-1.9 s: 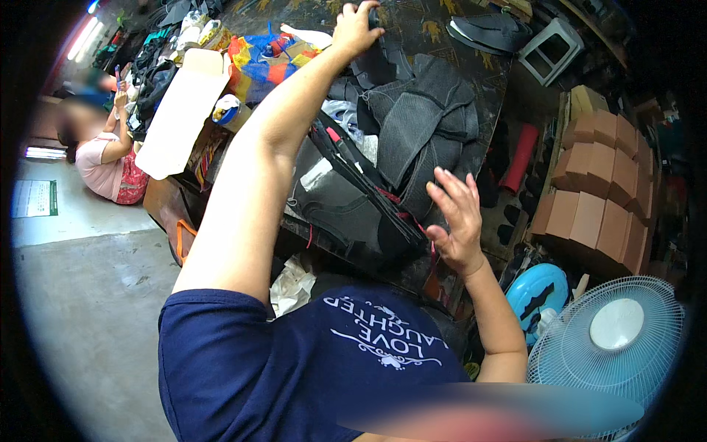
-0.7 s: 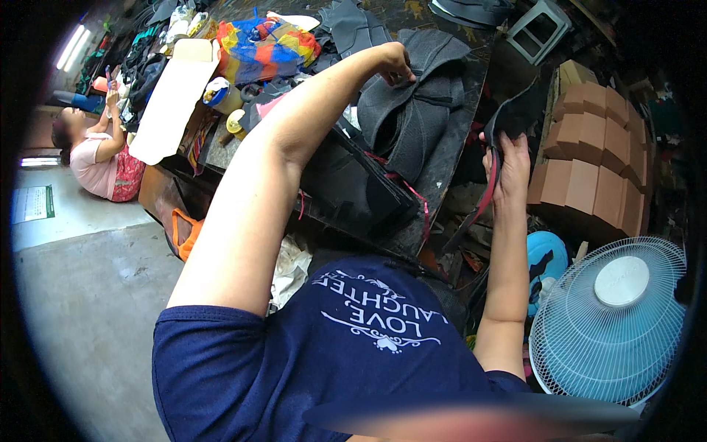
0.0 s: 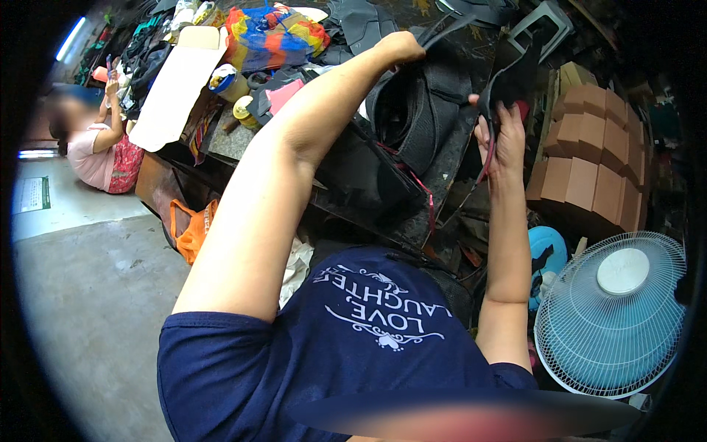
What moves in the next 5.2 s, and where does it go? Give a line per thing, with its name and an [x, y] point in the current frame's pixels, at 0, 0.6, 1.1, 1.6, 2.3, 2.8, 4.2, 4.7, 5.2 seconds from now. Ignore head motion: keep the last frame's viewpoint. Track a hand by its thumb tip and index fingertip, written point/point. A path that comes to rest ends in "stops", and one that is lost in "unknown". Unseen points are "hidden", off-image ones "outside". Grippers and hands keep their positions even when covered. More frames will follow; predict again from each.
black and red shoe upper: [497, 97] [457, 90] [443, 79] [450, 74] [454, 70] [418, 62] [320, 116] [315, 102] [315, 102]
dark grey fabric lining piece: [440, 39] [428, 54] [429, 52] [425, 52] [432, 47] hidden hidden hidden hidden
left hand: [419, 61]/[410, 62] [433, 82]/[418, 74] [424, 68]/[413, 69] [410, 43]/[401, 41] [426, 27]/[413, 21] [373, 33]/[390, 27] [320, 118]/[325, 92] [324, 73]/[321, 56] [387, 36]/[374, 16]
right hand: [499, 100]/[496, 89] [466, 76]/[459, 77] [451, 71]/[449, 76] [444, 72]/[463, 68] [472, 43]/[471, 44] [479, 55]/[446, 49] [351, 195]/[339, 163] [341, 213]/[329, 173] [352, 200]/[336, 155]

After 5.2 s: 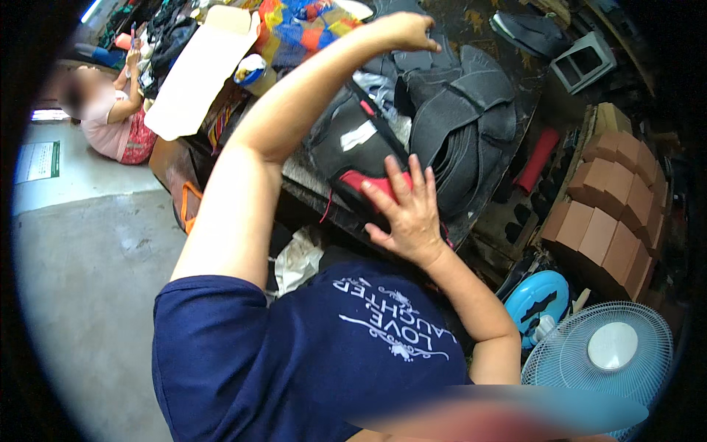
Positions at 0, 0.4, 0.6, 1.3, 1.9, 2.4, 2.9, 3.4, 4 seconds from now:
black and red shoe upper: hidden hidden hidden hidden [425, 48] [525, 16] [540, 161] [522, 107] [434, 59]
dark grey fabric lining piece: [453, 102] [453, 102] [453, 102] [453, 102] [453, 102] [453, 102] [476, 106] [493, 105] hidden
left hand: [438, 53]/[426, 26] [366, 125]/[376, 100] [346, 119]/[352, 91] [332, 127]/[335, 108] [441, 34]/[412, 3] [511, 18]/[514, 4] [471, 120]/[465, 99] [522, 83]/[515, 87] [331, 5]/outside
right hand: [373, 228]/[365, 185] [382, 219]/[383, 173] [376, 225]/[382, 176] [371, 230]/[383, 187] [392, 206]/[414, 165] [548, 105]/[535, 87] [539, 158]/[539, 149] [536, 97]/[542, 92] [470, 97]/[467, 71]

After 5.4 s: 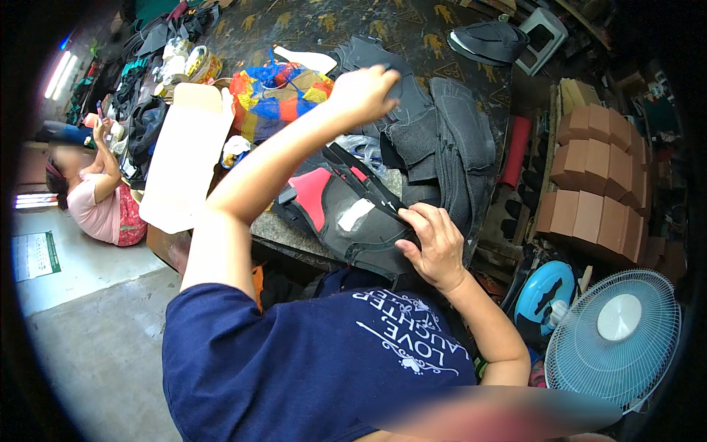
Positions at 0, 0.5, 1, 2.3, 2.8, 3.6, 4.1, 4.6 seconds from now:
black and red shoe upper: hidden [401, 92] [500, 182] [539, 161] [495, 134] [364, 222] [339, 203] [356, 224]
dark grey fabric lining piece: [464, 133] [464, 133] hidden [507, 117] hidden hidden hidden hidden
left hand: [390, 100]/[391, 77] [373, 82]/[404, 62] [492, 131]/[529, 142] [499, 111]/[494, 120] [462, 89]/[487, 98] [321, 211]/[308, 174] [374, 234]/[378, 203] [389, 107]/[396, 88]
right hand: [395, 241]/[404, 211] [429, 235]/[439, 208] [551, 158]/[521, 144] [534, 170]/[546, 153] [542, 131]/[544, 91] [403, 236]/[406, 224] [390, 249]/[396, 217] [388, 257]/[391, 221]

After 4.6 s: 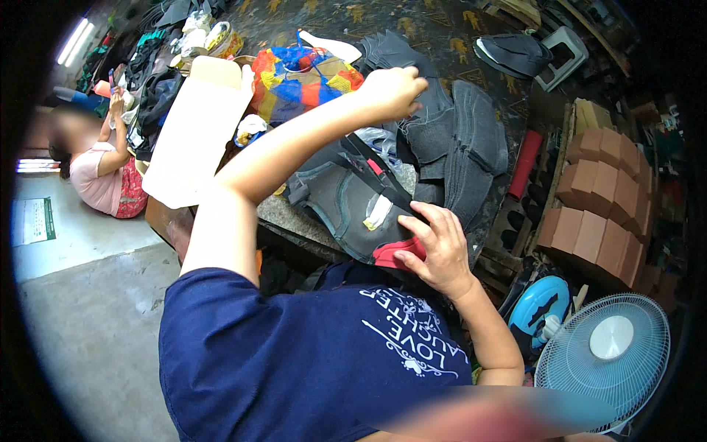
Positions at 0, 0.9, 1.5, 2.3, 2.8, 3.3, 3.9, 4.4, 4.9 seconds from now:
black and red shoe upper: hidden [485, 77] [540, 232] [555, 212] [530, 156] [444, 144] [367, 203] [369, 191] [362, 195]
dark grey fabric lining piece: [473, 144] [473, 144] [473, 144] [494, 145] [536, 161] hidden hidden hidden hidden
left hand: [412, 104]/[422, 86] [464, 75]/[471, 72] [469, 166]/[494, 180] [465, 122]/[467, 114] [533, 114]/[529, 131] [372, 80]/[421, 83] [283, 156]/[233, 132] [357, 181]/[366, 158] [355, 261]/[341, 255]
right hand: [399, 254]/[407, 218] [575, 179]/[548, 156] [542, 224]/[536, 217] [557, 218]/[555, 207] [550, 143]/[560, 134] [495, 106]/[445, 102] [394, 243]/[397, 196] [380, 252]/[353, 227] [380, 248]/[352, 226]

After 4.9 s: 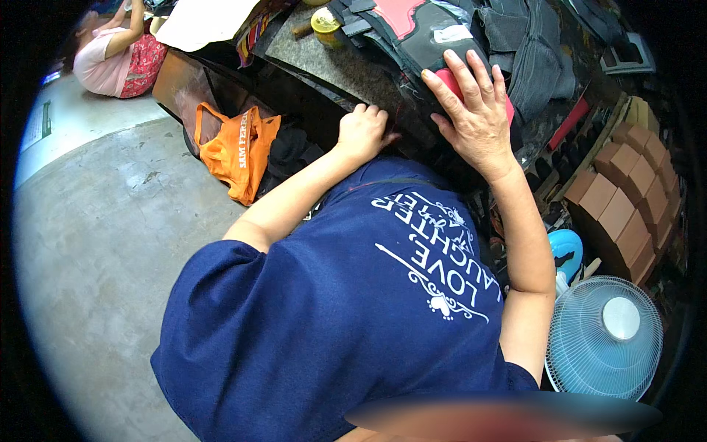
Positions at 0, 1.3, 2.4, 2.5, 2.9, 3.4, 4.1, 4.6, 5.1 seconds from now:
long pink plastic string: [391, 124] [394, 110] hidden hidden [486, 96] [500, 55] [476, 48] [480, 32] [505, 57]
short pink plastic string: hidden [534, 153] hidden hidden [510, 156] [524, 21] outside stops
left hand: [395, 135]/[380, 125] [384, 122]/[367, 121] [412, 99]/[460, 67] [411, 99]/[459, 69] [409, 96]/[459, 71] [413, 98]/[455, 71] [414, 99]/[463, 70] [411, 96]/[462, 71] [414, 101]/[461, 70]
right hand: [439, 117]/[423, 73] [431, 124]/[413, 84] [491, 123]/[488, 119] [492, 120]/[491, 117] [501, 92]/[501, 89] [533, 8]/[540, 9] [488, 57]/[500, 58] [486, 39]/[481, 44] [512, 37]/[505, 42]

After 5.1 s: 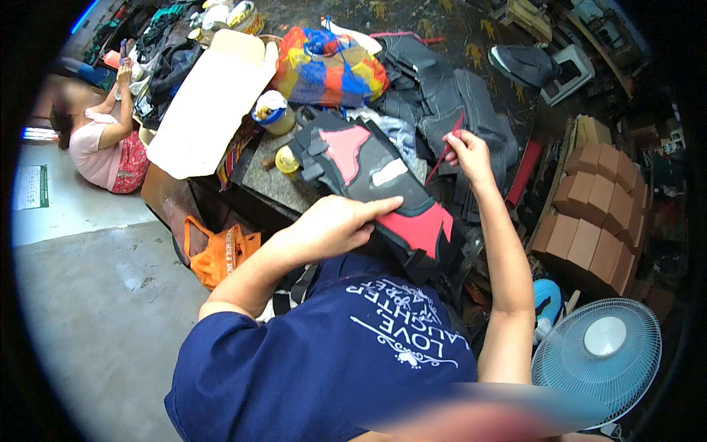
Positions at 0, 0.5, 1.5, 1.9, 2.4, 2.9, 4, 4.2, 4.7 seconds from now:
long pink plastic string: [444, 155] [447, 153] [450, 160] [458, 154] [456, 164] [451, 167] [446, 160] [444, 162] [438, 166]
short pink plastic string: [407, 35] [407, 35] [403, 39] [462, 92] [448, 155] [438, 154] [475, 150] [469, 147] [462, 156]
left hand: [365, 232]/[399, 197] [358, 237]/[394, 200] [409, 44]/[407, 44] [462, 99]/[458, 96] [445, 172]/[437, 168] [466, 146]/[467, 149] [466, 150]/[463, 152] [467, 152]/[459, 152] [462, 156]/[456, 157]
right hand: [448, 134]/[443, 139] [454, 135]/[448, 139] [450, 156]/[443, 160] [462, 147]/[453, 149] [467, 150]/[460, 148] [460, 151]/[454, 150] [497, 150]/[500, 141] [473, 151]/[473, 135] [470, 161]/[465, 160]

